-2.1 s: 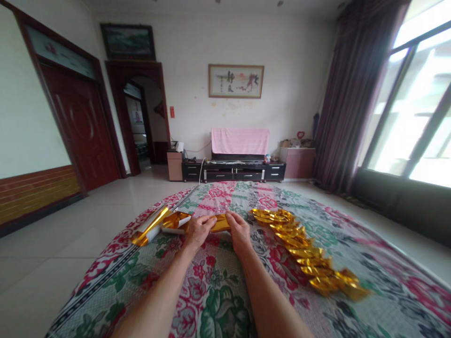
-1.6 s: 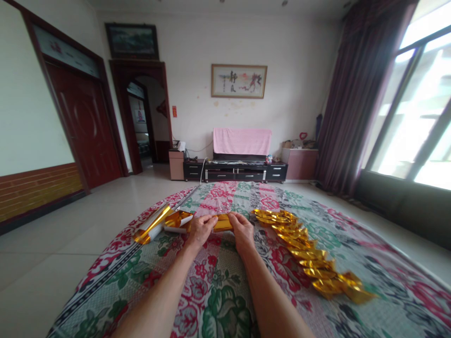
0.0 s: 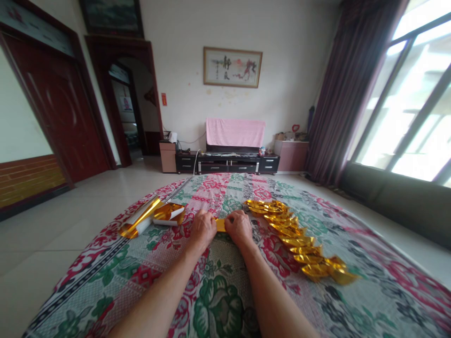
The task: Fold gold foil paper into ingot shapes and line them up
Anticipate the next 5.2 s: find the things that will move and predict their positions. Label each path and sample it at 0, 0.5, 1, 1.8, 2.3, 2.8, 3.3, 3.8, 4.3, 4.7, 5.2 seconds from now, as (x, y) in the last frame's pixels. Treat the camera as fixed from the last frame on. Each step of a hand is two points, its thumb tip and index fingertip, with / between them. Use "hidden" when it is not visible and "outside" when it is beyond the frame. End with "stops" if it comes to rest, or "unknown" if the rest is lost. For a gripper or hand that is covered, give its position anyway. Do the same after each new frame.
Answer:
left hand: (211, 219)/(213, 221) (214, 220)/(215, 222) (214, 225)/(214, 223) (213, 224)/(214, 223) (221, 229)/(215, 223) (207, 230)/(215, 222) (211, 221)/(214, 212) (213, 219)/(220, 209) (219, 215)/(217, 204) (220, 213)/(221, 213) (222, 216)/(225, 214)
right hand: (229, 219)/(227, 220) (228, 220)/(225, 222) (225, 229)/(225, 226) (229, 229)/(225, 226) (229, 229)/(225, 225) (229, 229)/(225, 226) (230, 229)/(226, 226) (230, 229)/(228, 212) (231, 215)/(229, 207) (230, 214)/(229, 206) (230, 217)/(229, 221)

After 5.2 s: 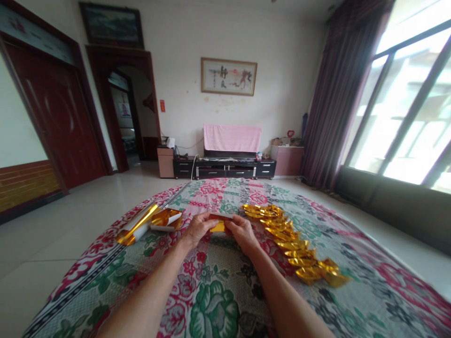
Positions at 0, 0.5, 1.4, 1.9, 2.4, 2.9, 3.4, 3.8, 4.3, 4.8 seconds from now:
gold foil paper sheet: (219, 224) (219, 225) (217, 221) (222, 215) (223, 217) (224, 218) (220, 217) (221, 218) (220, 221) (222, 226)
left hand: (218, 221)/(222, 218) (217, 223)/(221, 218) (215, 224)/(217, 214) (216, 221)/(218, 208) (216, 220)/(220, 217) (216, 218)/(219, 216) (213, 216)/(215, 213) (215, 216)/(212, 206) (214, 220)/(216, 212) (213, 229)/(219, 229)
right hand: (226, 222)/(226, 225) (226, 221)/(223, 220) (225, 224)/(221, 222) (231, 218)/(228, 215) (229, 218)/(226, 216) (233, 214)/(227, 214) (228, 217)/(224, 215) (229, 216)/(226, 214) (228, 219)/(225, 219) (230, 225)/(226, 226)

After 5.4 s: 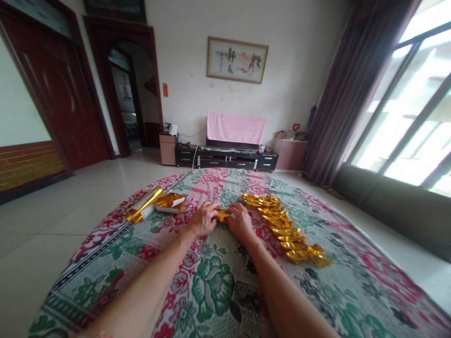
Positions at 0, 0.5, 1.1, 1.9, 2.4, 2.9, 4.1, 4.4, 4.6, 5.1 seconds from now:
left hand: (214, 218)/(219, 220) (212, 224)/(221, 224) (207, 225)/(219, 224) (217, 221)/(218, 223) (216, 218)/(218, 221) (216, 223)/(217, 227) (218, 214)/(217, 218) stops
right hand: (230, 216)/(225, 214) (227, 218)/(226, 219) (226, 220)/(225, 218) (230, 220)/(224, 218) (230, 223)/(226, 216) (231, 224)/(228, 224) (230, 215)/(229, 219) stops

